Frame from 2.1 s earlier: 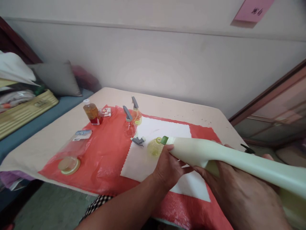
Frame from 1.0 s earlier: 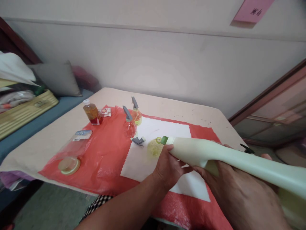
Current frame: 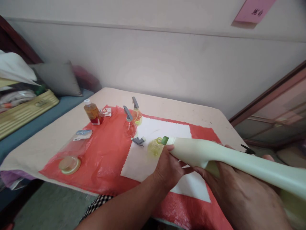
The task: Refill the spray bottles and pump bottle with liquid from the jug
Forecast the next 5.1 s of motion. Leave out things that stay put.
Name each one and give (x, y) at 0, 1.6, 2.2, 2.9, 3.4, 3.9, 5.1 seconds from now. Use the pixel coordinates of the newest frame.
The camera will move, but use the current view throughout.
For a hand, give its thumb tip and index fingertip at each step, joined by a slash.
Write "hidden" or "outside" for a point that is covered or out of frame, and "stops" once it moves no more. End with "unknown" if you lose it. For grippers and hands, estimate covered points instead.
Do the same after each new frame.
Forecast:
pale green detergent jug: (229, 157) (231, 154) (197, 136) (212, 136) stops
yellow translucent spray bottle: (155, 148) (155, 148) (155, 148) (166, 138) (189, 136) (209, 134) (188, 144)
grey spray head with tube: (139, 141) (139, 141) (139, 141) (139, 141) (139, 137) (149, 123) (159, 130)
left hand: (174, 146)/(185, 144) (186, 146)/(186, 141) (159, 136)/(155, 130) (160, 126)/(156, 128) (144, 148)/(148, 143) (151, 123)/(148, 117) (158, 132)/(157, 128)
right hand: (202, 166)/(210, 151) (223, 159)/(232, 157) (196, 141)/(198, 135) (184, 142)/(178, 133) (201, 141)/(190, 133) (224, 141)/(208, 132) (201, 147)/(194, 134)

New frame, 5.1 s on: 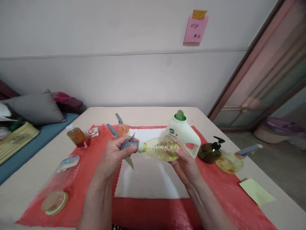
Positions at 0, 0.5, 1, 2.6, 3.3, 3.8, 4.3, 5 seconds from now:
yellow translucent spray bottle: (163, 149) (161, 150) (159, 160) (143, 158) (141, 152) (140, 154) (137, 153) (154, 158)
grey spray head with tube: (131, 144) (129, 145) (127, 151) (124, 128) (117, 131) (118, 129) (121, 129) (154, 144)
left hand: (135, 145)/(136, 141) (136, 146)/(136, 142) (134, 154)/(136, 147) unknown
right hand: (174, 149)/(170, 139) (172, 148)/(167, 142) (168, 145)/(159, 157) (155, 151)/(145, 158) (145, 161)/(152, 146) (157, 150)/(143, 156) (144, 167)/(147, 148) (146, 166)/(156, 144)

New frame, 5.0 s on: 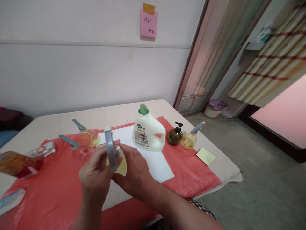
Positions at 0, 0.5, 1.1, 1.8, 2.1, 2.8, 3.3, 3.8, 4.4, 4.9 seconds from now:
yellow translucent spray bottle: (120, 161) (129, 154) (186, 161) (189, 154) stops
grey spray head with tube: (110, 148) (137, 133) (197, 142) (201, 142) stops
grey spray head with tube: (70, 142) (70, 142) (70, 142) (70, 142) (70, 142) (70, 142) (70, 142) (70, 142) (70, 143) (62, 145)
left hand: (120, 154)/(115, 147) (96, 150)/(97, 141) (103, 146)/(104, 143) (121, 150)/(121, 149) (132, 159)/(134, 156) outside unknown
right hand: (112, 172)/(119, 146) (123, 161)/(130, 142) (183, 160)/(191, 151) (187, 174)/(198, 159) (170, 213)/(172, 194) (174, 215)/(170, 199) (184, 215)/(180, 196) outside/(167, 206) (117, 175)/(117, 166) (121, 163)/(121, 164)

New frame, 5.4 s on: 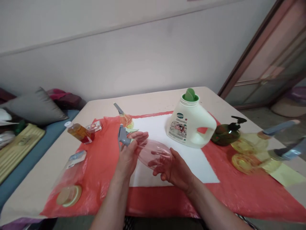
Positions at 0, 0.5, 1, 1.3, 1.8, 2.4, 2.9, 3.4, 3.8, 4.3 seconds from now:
pink translucent spray bottle: (154, 154) (151, 156) (150, 157) (148, 155) (148, 157) (139, 163) (140, 163) (159, 152) (158, 152) (152, 149)
grey spray head with tube: (123, 136) (123, 139) (121, 138) (119, 139) (117, 138) (111, 140) (114, 148) (123, 140) (135, 140) (135, 142)
left hand: (137, 140)/(141, 135) (132, 137)/(138, 139) (131, 137)/(135, 139) (127, 135)/(133, 137) (125, 135)/(131, 137) (113, 134)/(121, 136) (116, 141)/(123, 144) (124, 134)/(131, 140) (141, 146)/(137, 144) (154, 151)/(149, 139)
right hand: (168, 147)/(152, 153) (158, 173)/(158, 146) (162, 151)/(151, 154) (163, 155)/(157, 145) (159, 157)/(156, 146) (166, 146)/(159, 147) (145, 165)/(150, 154) (160, 154)/(164, 143) (158, 156)/(165, 142) (149, 164)/(158, 141)

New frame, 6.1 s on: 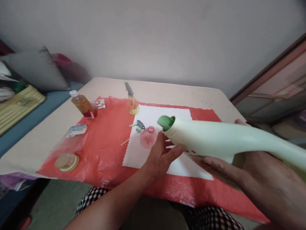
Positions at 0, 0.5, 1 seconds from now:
pale green detergent jug: (225, 142) (215, 145) (210, 143)
left hand: (184, 145)/(176, 130) (171, 135)/(176, 135) (168, 131)/(174, 134)

